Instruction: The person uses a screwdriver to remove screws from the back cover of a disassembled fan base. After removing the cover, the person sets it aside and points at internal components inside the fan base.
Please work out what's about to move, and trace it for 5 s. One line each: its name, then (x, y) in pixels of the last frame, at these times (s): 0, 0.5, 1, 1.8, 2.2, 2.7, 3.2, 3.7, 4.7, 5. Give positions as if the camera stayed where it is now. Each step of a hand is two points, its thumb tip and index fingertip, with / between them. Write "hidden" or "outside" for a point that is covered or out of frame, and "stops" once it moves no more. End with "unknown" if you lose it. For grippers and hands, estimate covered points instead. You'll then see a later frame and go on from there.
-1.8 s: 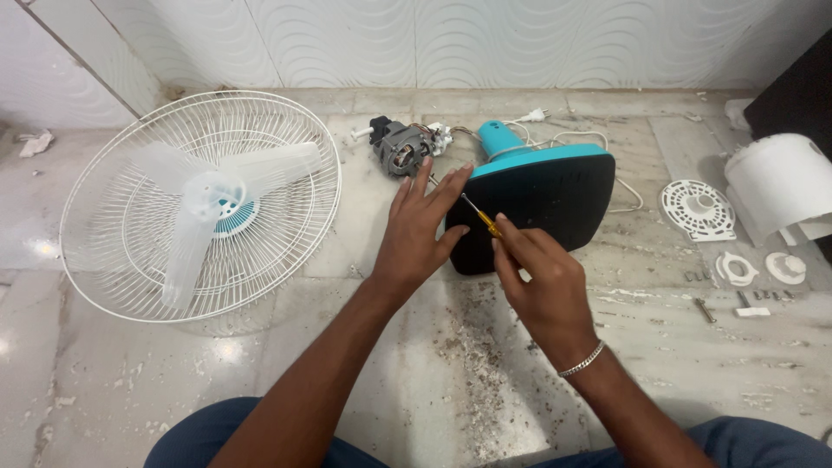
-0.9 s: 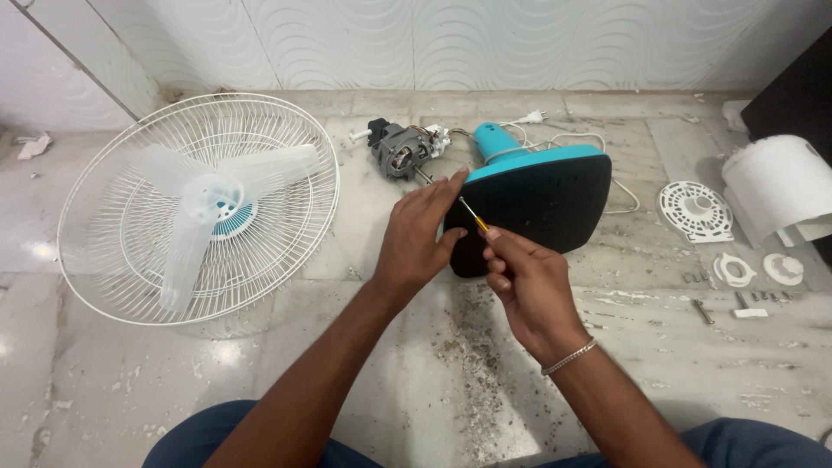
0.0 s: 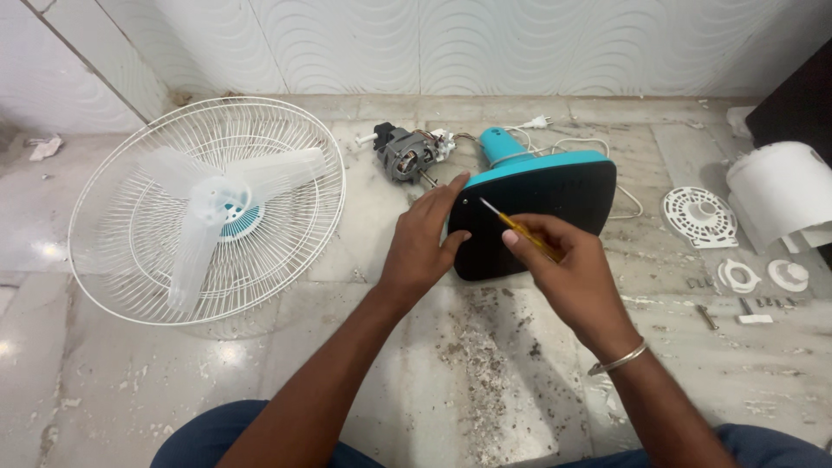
yellow-handled screwdriver: (517, 229) (496, 234) (493, 233) (487, 233) (489, 228) (497, 233) (509, 229) (495, 227) stops
right hand: (512, 238)/(512, 223) (503, 237)/(489, 234) (503, 234)/(485, 240) (497, 238)/(476, 254) (495, 233)/(478, 239) (493, 244)/(498, 222) (504, 231)/(504, 233) (507, 228)/(490, 245) stops

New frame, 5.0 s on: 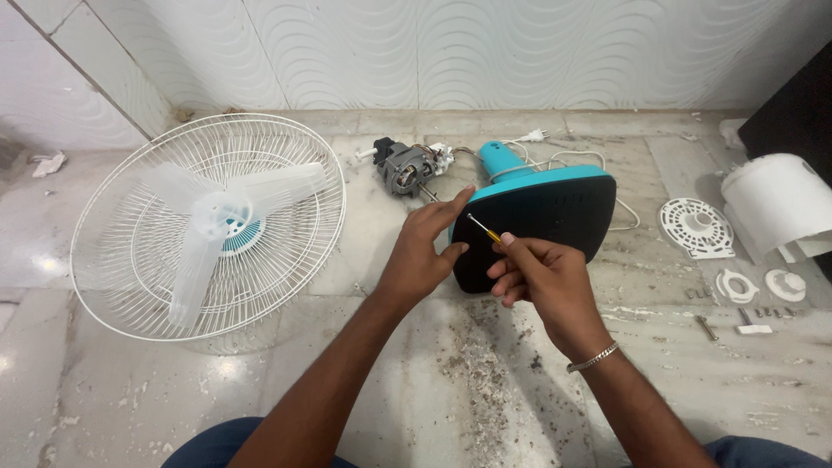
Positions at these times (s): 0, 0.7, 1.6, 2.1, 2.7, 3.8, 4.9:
right hand: (509, 238)/(494, 254) (493, 248)/(482, 241) (505, 246)/(512, 227) (510, 242)/(503, 236) (501, 249)/(497, 248) (512, 264)/(500, 234) (501, 247)/(492, 248)

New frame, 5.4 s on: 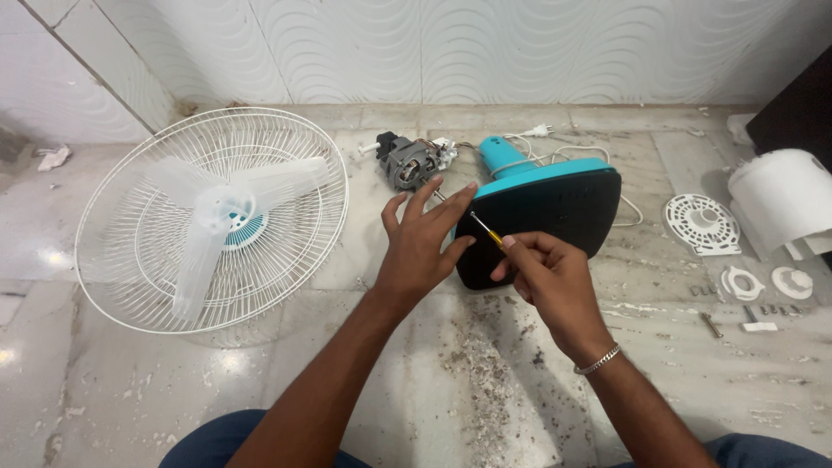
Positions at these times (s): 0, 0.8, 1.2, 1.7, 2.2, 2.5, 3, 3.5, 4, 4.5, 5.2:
yellow-handled screwdriver: (499, 242) (492, 238) (516, 235) (504, 240) (496, 243) (494, 243) (495, 243) (487, 243) (493, 238) (505, 245) (495, 241)
right hand: (509, 241)/(497, 246) (493, 253)/(495, 244) (509, 247)/(515, 225) (511, 241)/(501, 251) (505, 245)/(495, 253) (503, 246)/(495, 254) (504, 242)/(493, 255) (496, 250)/(487, 260) (497, 254)/(503, 248) (505, 247)/(510, 245) (504, 244)/(498, 253)

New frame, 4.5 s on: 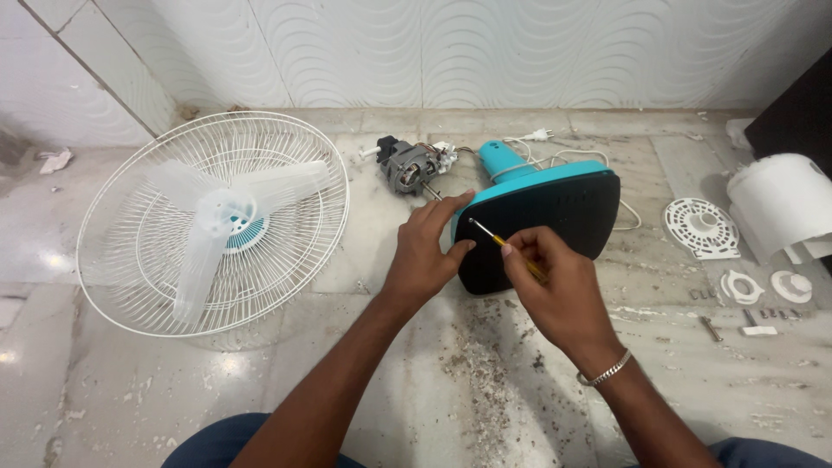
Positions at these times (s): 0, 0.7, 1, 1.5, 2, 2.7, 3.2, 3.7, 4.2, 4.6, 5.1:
right hand: (508, 250)/(512, 248) (506, 247)/(500, 256) (503, 251)/(496, 258) (497, 256)/(505, 257) (497, 263)/(505, 246) (504, 247)/(500, 249) (506, 246)/(498, 256) (504, 257)/(511, 251) (504, 254)/(514, 246) (505, 249)/(505, 253) (506, 247)/(502, 256)

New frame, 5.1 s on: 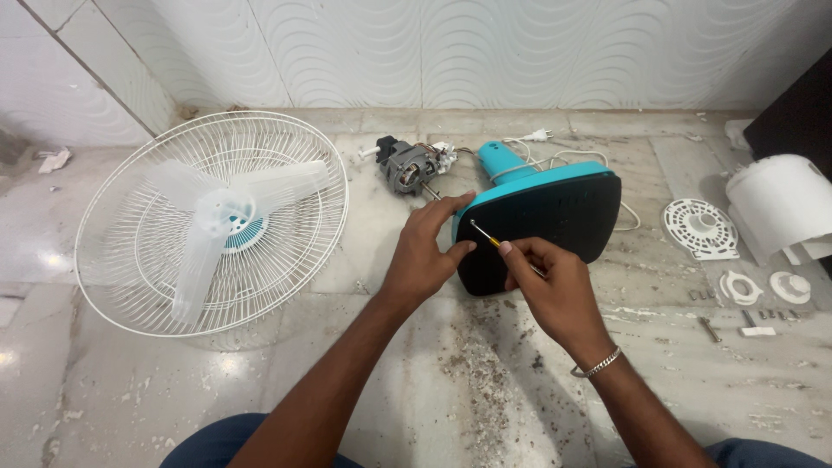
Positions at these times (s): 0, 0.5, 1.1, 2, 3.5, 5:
right hand: (505, 248)/(502, 257) (507, 246)/(503, 260) (504, 247)/(503, 255) (502, 257)/(505, 250) (503, 248)/(507, 244) (509, 254)/(513, 227)

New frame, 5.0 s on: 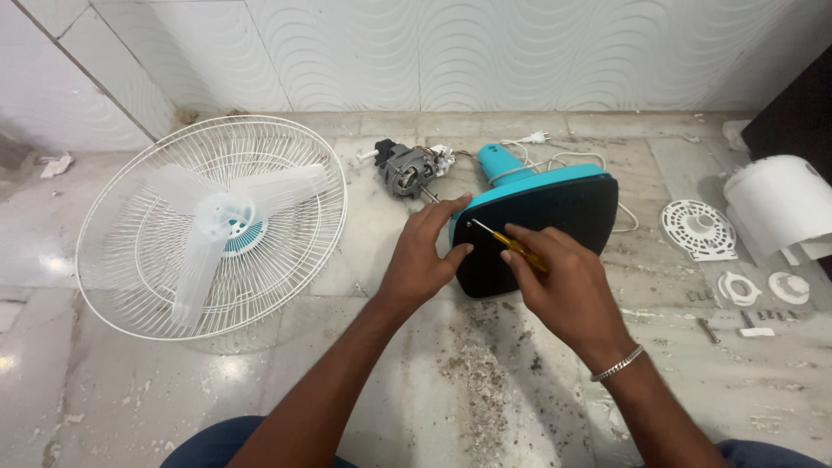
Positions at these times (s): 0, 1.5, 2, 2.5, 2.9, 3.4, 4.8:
right hand: (507, 256)/(510, 229) (502, 260)/(506, 246) (508, 250)/(518, 239) (501, 253)/(504, 257) (504, 248)/(492, 263) (506, 254)/(493, 263) (508, 244)/(512, 242)

